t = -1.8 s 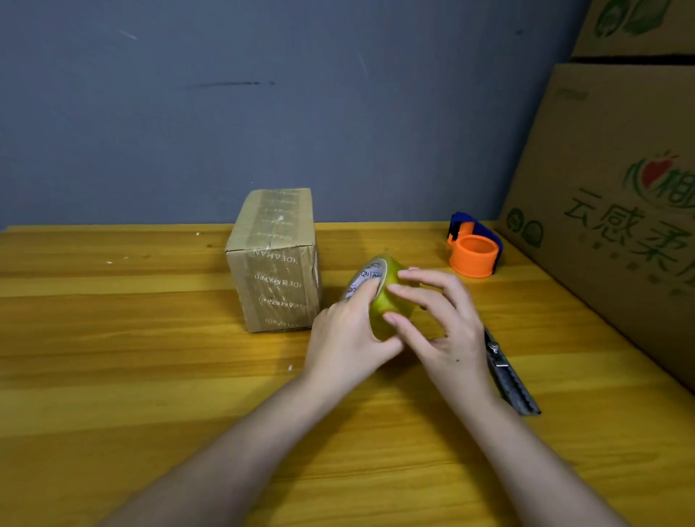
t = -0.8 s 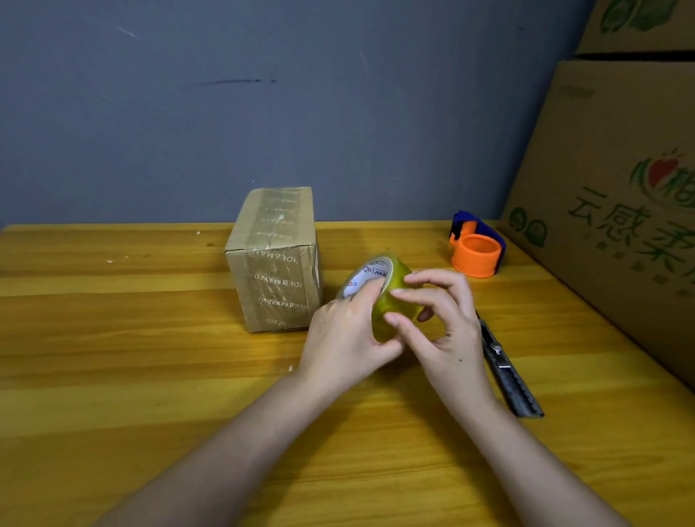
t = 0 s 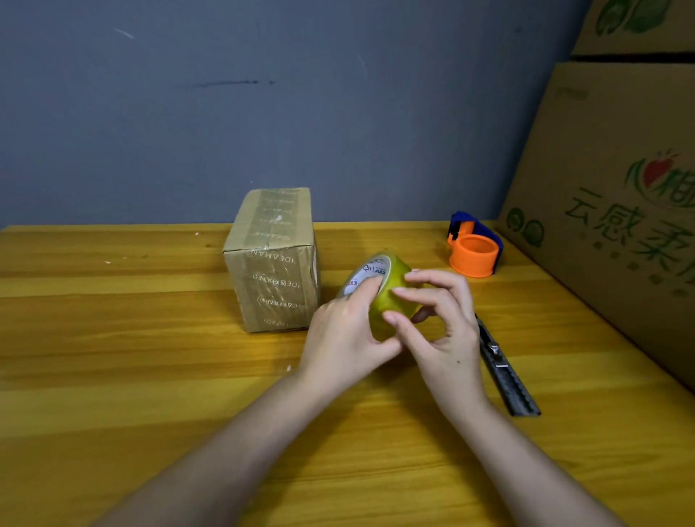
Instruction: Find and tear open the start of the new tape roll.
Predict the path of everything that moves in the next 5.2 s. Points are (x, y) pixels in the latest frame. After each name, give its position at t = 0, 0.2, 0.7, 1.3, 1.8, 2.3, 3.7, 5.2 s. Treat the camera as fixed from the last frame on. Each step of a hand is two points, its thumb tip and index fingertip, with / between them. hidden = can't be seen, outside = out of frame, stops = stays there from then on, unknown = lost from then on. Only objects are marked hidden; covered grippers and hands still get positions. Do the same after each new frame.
yellowish clear tape roll: (377, 296) (377, 294) (379, 297) (381, 300) (379, 299) (393, 309) (379, 293) (397, 335)
left hand: (401, 326)/(389, 279) (397, 325)/(388, 282) (400, 325)/(391, 277) (406, 329)/(396, 277) (398, 338)/(387, 292) (412, 335)/(407, 308) (411, 302)/(385, 294) (419, 324)/(403, 328)
right hand: (389, 309)/(392, 290) (387, 310)/(388, 310) (388, 309)/(389, 288) (387, 306)/(398, 289) (404, 295)/(404, 294) (401, 298)/(402, 297) (430, 298)/(426, 305) (421, 275)/(430, 282)

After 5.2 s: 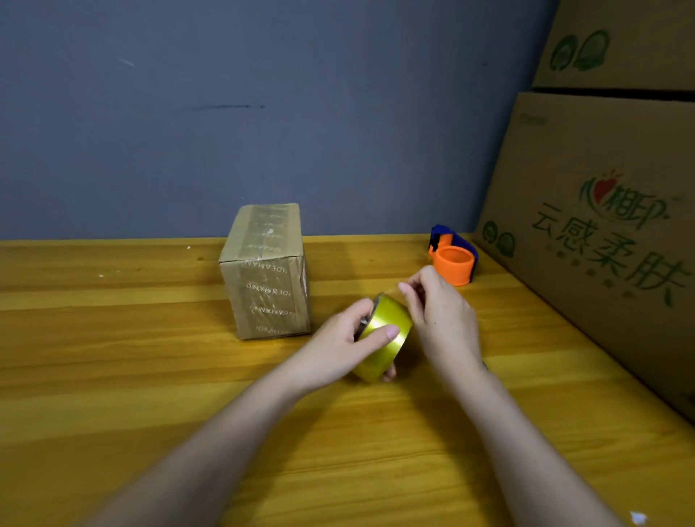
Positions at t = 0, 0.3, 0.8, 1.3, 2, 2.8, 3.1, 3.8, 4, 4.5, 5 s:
yellowish clear tape roll: (380, 337) (373, 319) (358, 332) (363, 328) (343, 329) (363, 353) (367, 354) (365, 353) (362, 352) (357, 357) (358, 356)
left hand: (399, 325)/(385, 330) (392, 313)/(378, 309) (382, 294)/(377, 320) (380, 320)/(363, 326) (365, 289)/(356, 300) (371, 231)/(367, 221) (373, 225)/(371, 226) (369, 216)/(363, 226) (368, 214)/(363, 232) (361, 213)/(365, 233) (368, 208)/(364, 230)
right hand: (401, 282)/(410, 289) (394, 279)/(405, 283) (381, 252)/(392, 255) (404, 246)/(415, 254) (387, 226)/(404, 226) (372, 215)/(383, 211) (371, 215)/(384, 212) (392, 233)/(393, 233) (390, 231)/(389, 233) (390, 239)/(415, 223) (394, 237)/(402, 226)

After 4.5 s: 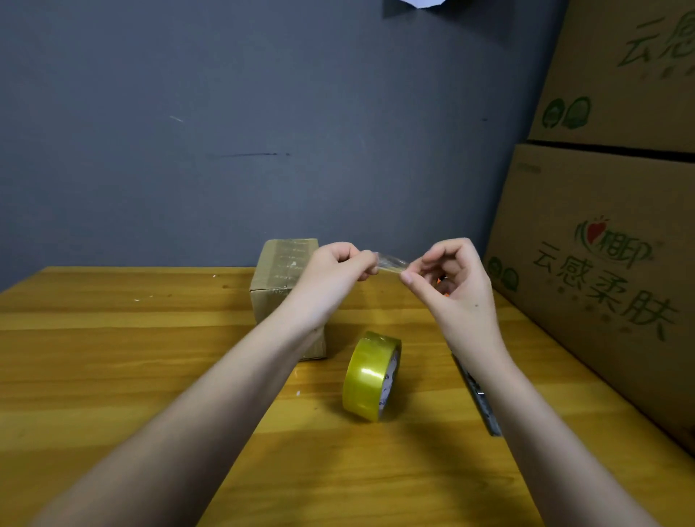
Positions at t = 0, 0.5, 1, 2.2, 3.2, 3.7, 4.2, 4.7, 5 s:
left hand: (376, 251)/(379, 267) (382, 247)/(378, 265) (386, 246)/(381, 268) (383, 250)/(382, 270) (386, 247)/(372, 274) (392, 269)/(394, 260) (392, 267)/(394, 267) (381, 265)/(386, 267) (381, 262)/(381, 273)
right hand: (400, 274)/(422, 260) (404, 272)/(411, 262) (408, 273)/(420, 260) (406, 275)/(405, 267) (409, 273)/(406, 272) (408, 272)/(406, 270) stops

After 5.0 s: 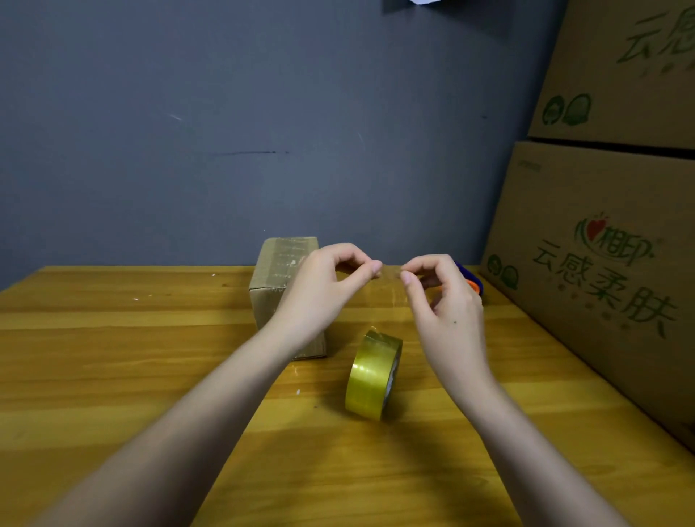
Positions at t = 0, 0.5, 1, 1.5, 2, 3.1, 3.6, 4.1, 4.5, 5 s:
yellowish clear tape roll: (374, 375) (373, 377) (377, 368) (378, 373) (365, 345) (362, 328) (371, 335) (354, 321) (372, 333) (379, 350)
left hand: (381, 260)/(381, 271) (379, 259)/(366, 278) (388, 340)/(385, 358) (390, 322)/(397, 357) (375, 322)/(378, 338) (372, 332)/(367, 344) (381, 343)/(361, 352) (388, 347)/(384, 287) (402, 364)/(385, 330) (403, 391)/(387, 354)
right hand: (405, 271)/(403, 265) (397, 268)/(392, 270) (397, 262)/(396, 264) (412, 254)/(412, 259) (414, 260)/(407, 266) (379, 288)/(369, 295) (377, 305)/(365, 305) (359, 289)/(367, 268) (372, 257)/(345, 296) (368, 277)/(345, 309)

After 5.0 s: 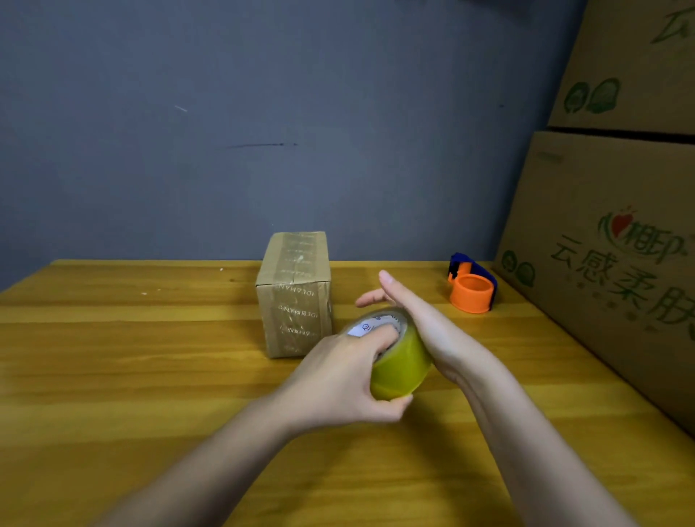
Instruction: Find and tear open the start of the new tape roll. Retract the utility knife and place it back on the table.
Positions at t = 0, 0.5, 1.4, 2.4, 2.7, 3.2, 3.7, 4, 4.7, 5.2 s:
yellowish clear tape roll: (388, 352) (377, 338) (402, 333) (422, 288) (421, 292) stops
black and silver utility knife: (489, 386) (489, 386) (489, 386) (489, 386) (489, 386) (489, 386) (493, 390) (483, 384) (386, 309) (390, 311)
left hand: (413, 395)/(396, 355) (415, 366)/(404, 321) (431, 356)/(425, 321) (428, 305)/(432, 286) (427, 310)/(430, 290) (453, 334)/(454, 305) (481, 381)/(482, 358) (499, 376)/(498, 365) (387, 317)/(393, 349) (383, 327)/(385, 352)
right hand: (376, 275)/(352, 308) (381, 274)/(361, 296) (411, 304)/(388, 303) (443, 281)/(444, 278) (441, 286)/(442, 285) (460, 303)/(456, 306) (484, 367)/(497, 383) (468, 370)/(470, 380) (384, 301)/(381, 304) (385, 306)/(376, 315)

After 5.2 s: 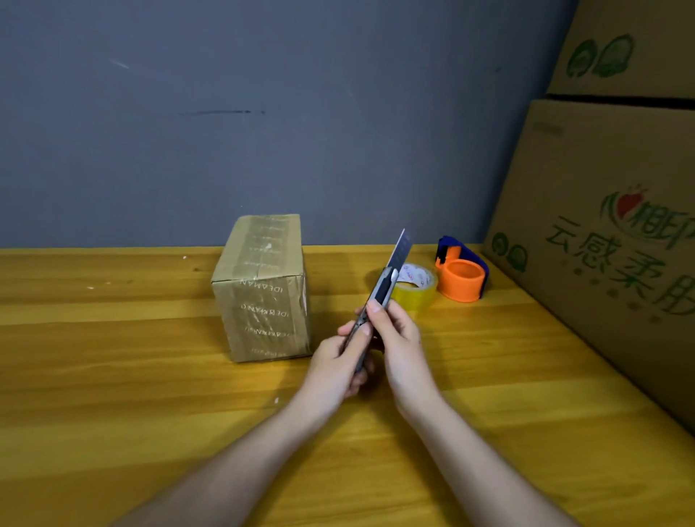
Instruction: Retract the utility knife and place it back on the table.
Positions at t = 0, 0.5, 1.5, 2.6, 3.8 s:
black and silver utility knife: (376, 308) (366, 316) (362, 315) (370, 305) (357, 303)
left hand: (368, 325)/(370, 355) (365, 339)/(381, 339) (366, 358)/(384, 353) (384, 332)/(378, 314) (352, 325)/(348, 309)
right hand: (369, 302)/(359, 313) (353, 319)/(353, 289) (348, 339)/(341, 312) (362, 319)/(374, 300) (375, 298)/(365, 304)

